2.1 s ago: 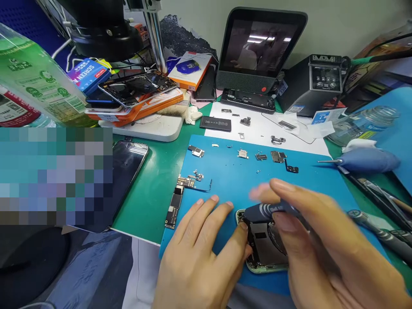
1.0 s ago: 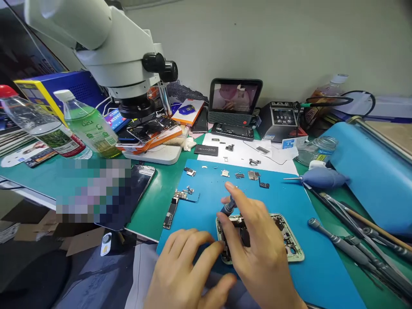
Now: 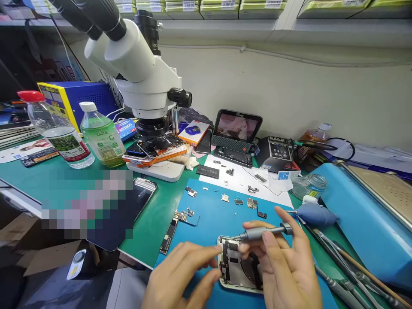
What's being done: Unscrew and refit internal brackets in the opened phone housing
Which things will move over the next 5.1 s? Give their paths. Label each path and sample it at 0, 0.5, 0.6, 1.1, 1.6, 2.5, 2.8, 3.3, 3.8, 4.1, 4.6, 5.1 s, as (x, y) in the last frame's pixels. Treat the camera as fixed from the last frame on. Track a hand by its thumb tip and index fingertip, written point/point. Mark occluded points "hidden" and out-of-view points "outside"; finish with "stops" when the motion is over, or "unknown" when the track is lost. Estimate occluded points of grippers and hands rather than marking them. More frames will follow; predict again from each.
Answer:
grey precision screwdriver: (259, 233) (248, 242) (248, 242) (246, 243) (245, 243) (246, 243) (248, 245) (246, 248) (236, 241) (230, 236) (235, 244) (239, 244)
opened light green phone housing: (252, 265) (252, 265) (252, 265) (252, 265) (252, 265) (252, 265) (252, 265) (244, 261) (244, 264) (248, 265) stops
right hand: (264, 228)/(270, 208) (248, 235)/(256, 211) (247, 236)/(255, 212) (244, 238)/(252, 211) (242, 236)/(250, 211) (241, 236)/(250, 213) (249, 237)/(253, 212) (236, 245)/(245, 225) (227, 247)/(239, 219) (238, 244)/(237, 219) (235, 249)/(239, 223) (235, 250)/(245, 226)

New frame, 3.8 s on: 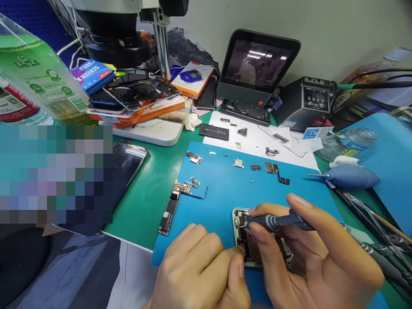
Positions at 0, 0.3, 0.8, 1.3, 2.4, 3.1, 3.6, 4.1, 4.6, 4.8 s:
grey precision screwdriver: (272, 222) (269, 220) (284, 234) (287, 233) (325, 232) (316, 231) stops
right hand: (254, 226)/(281, 194) (274, 226)/(295, 200) (271, 232)/(312, 212) (271, 234)/(314, 212) (381, 236)/(336, 189) (323, 232)/(318, 190) (324, 235)/(317, 191) (322, 235)/(312, 190) (318, 232)/(309, 190) (315, 232)/(311, 191)

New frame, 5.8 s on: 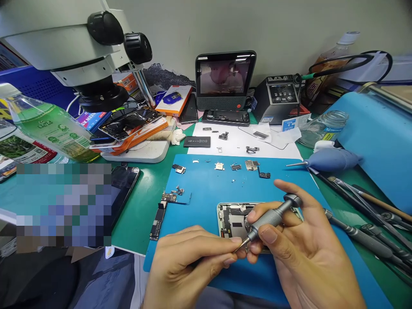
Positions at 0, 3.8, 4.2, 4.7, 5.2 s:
grey precision screwdriver: (270, 219) (268, 240) (254, 192) (293, 206) (291, 217)
opened light green phone housing: (255, 229) (261, 227) (264, 228) (271, 230) (271, 230)
left hand: (236, 252)/(248, 238) (209, 246)/(221, 207) (231, 239)/(238, 213) (227, 218)/(230, 211) (260, 236)/(254, 221)
right hand: (256, 213)/(271, 182) (253, 231)/(271, 211) (251, 190)/(236, 182) (314, 197)/(304, 171) (301, 215)/(301, 178)

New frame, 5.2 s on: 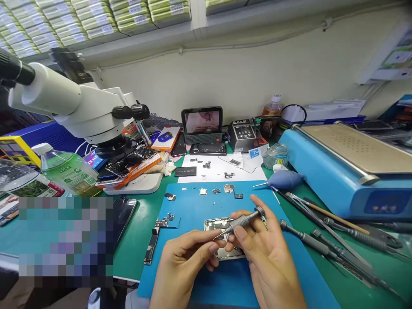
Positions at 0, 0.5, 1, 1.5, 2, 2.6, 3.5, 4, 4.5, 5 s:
left hand: (219, 239)/(221, 232) (221, 243)/(223, 238) (220, 247)/(225, 240) (219, 250)/(222, 241) (219, 248)/(224, 241) (221, 249)/(226, 241) (220, 252)/(226, 241) stops
right hand: (239, 219)/(250, 195) (240, 221)/(247, 196) (237, 222)/(246, 196) (235, 225)/(245, 197) (233, 225)/(244, 196) (234, 224)/(244, 196) (234, 224)/(246, 197) (231, 224)/(245, 196) (231, 222)/(246, 197) (231, 218)/(245, 196)

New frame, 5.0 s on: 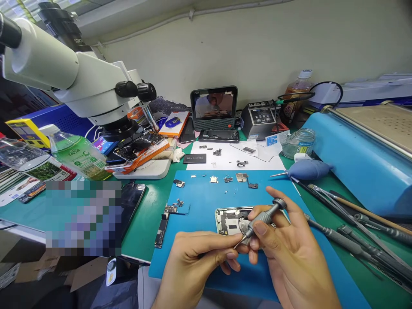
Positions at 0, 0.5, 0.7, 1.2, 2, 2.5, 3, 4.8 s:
grey precision screwdriver: (263, 219) (263, 218) (269, 215) (280, 219) (244, 221) (241, 221) hidden hidden
opened light green phone housing: (249, 229) (249, 229) (249, 229) (249, 229) (236, 230) (235, 229) (236, 232) hidden
left hand: (241, 247)/(245, 235) (237, 242)/(244, 231) (221, 231)/(230, 217) (225, 253)/(217, 203) (217, 247)/(222, 214) stops
right hand: (254, 210)/(266, 187) (259, 219)/(266, 187) (269, 213)/(274, 185) (282, 209)/(300, 186) (235, 221)/(243, 195) (234, 222)/(243, 197) unknown

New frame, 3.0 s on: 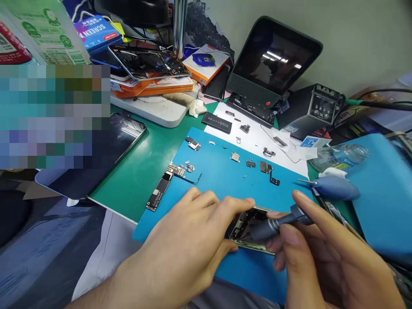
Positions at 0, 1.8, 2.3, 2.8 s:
grey precision screwdriver: hidden hidden (395, 304) (377, 302)
opened light green phone housing: (263, 231) hidden (256, 237) hidden

